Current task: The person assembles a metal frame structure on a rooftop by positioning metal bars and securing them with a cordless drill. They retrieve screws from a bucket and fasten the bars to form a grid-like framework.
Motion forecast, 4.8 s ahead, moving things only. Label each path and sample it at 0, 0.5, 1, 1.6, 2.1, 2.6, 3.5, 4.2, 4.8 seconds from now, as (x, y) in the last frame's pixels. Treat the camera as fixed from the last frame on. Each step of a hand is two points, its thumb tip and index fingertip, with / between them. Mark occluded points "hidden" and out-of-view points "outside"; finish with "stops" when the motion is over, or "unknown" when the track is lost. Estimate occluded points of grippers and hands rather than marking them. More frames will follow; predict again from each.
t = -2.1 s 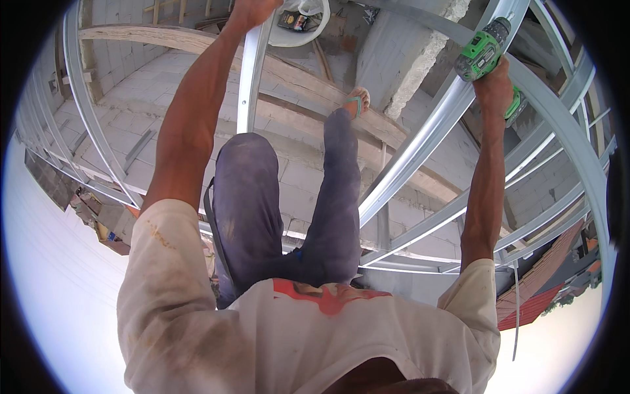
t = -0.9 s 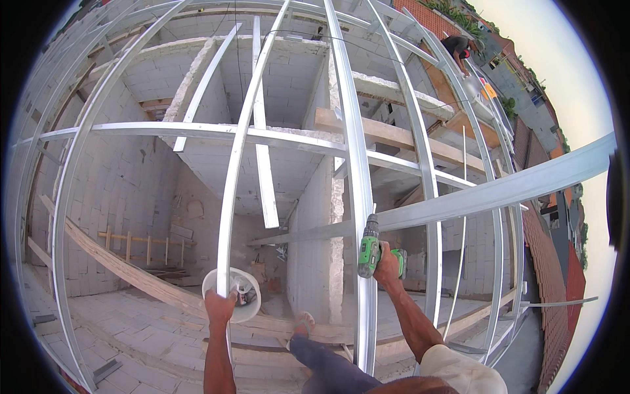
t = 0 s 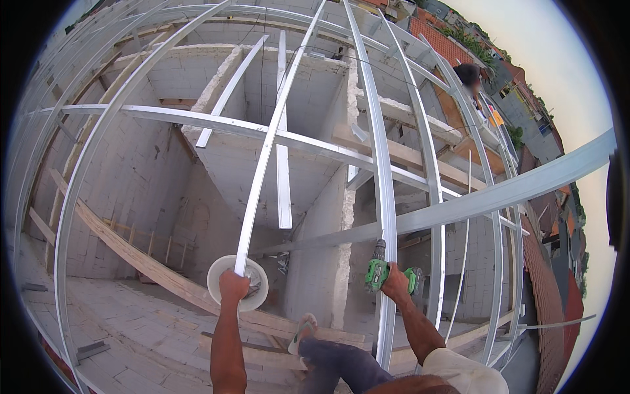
green cordless drill: (382, 273) (390, 275) (387, 291) (289, 295) (294, 289) (253, 286) (258, 289) (246, 279) (248, 278)
left hand: (242, 279)/(236, 276) (240, 278)/(235, 277) (241, 277)/(236, 274) (245, 281)/(234, 278) (252, 270)/(234, 267) (218, 269)/(226, 267) (232, 256)/(237, 257) (237, 270)/(236, 267) (236, 270)/(228, 264)
right hand: (380, 279)/(390, 265) (393, 278)/(399, 265) (384, 294)/(389, 275) (287, 304)/(285, 291) (286, 301)/(280, 292) (264, 289)/(256, 269) (299, 316)/(302, 298) (292, 326)/(295, 324) (294, 315)/(301, 320)

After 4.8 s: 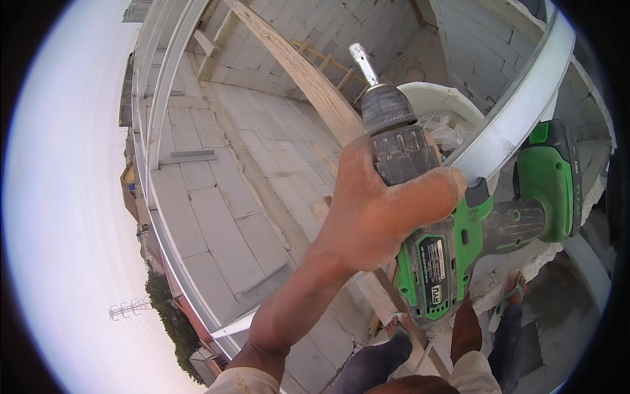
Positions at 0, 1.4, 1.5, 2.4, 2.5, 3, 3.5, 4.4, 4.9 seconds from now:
green cordless drill: (463, 225) (418, 221) (427, 220) (394, 145) (405, 164) (462, 220) (475, 229) (444, 195) (435, 195)
long wooden plank: (330, 106) (461, 262) (468, 261) (488, 219) (486, 194) (532, 216) (407, 121) stops
left hand: (453, 177)/(438, 137) (408, 160)/(427, 134) (413, 154)/(434, 130) (351, 107)/(355, 84) (386, 117)/(378, 98) (460, 172)/(441, 149) (468, 182)/(458, 157) (422, 174)/(415, 162) (413, 180)/(412, 131)
right hand: (444, 262)/(443, 272) (456, 274)/(480, 240) (460, 277)/(485, 245) (500, 231)/(505, 241) (513, 219)/(518, 226) (525, 245)/(539, 234) unknown

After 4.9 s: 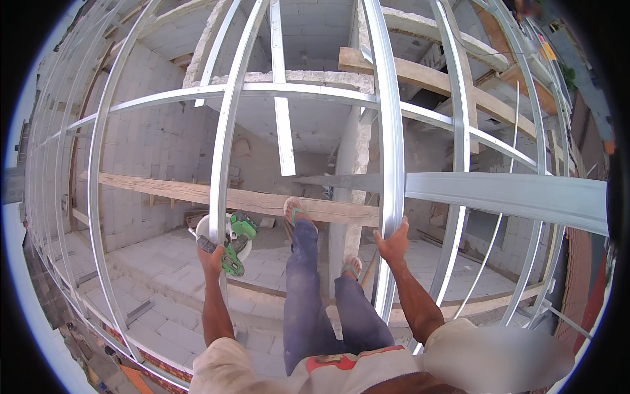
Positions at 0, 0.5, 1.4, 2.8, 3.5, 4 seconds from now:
left hand: (220, 248)/(212, 234) (224, 253)/(212, 239) (232, 256)/(214, 245) (237, 260)/(220, 246) (236, 257)/(222, 252) (224, 249)/(211, 247)
right hand: (377, 233)/(406, 217) (378, 238)/(407, 220) (220, 86)/(227, 74) (230, 91)/(241, 88) stops

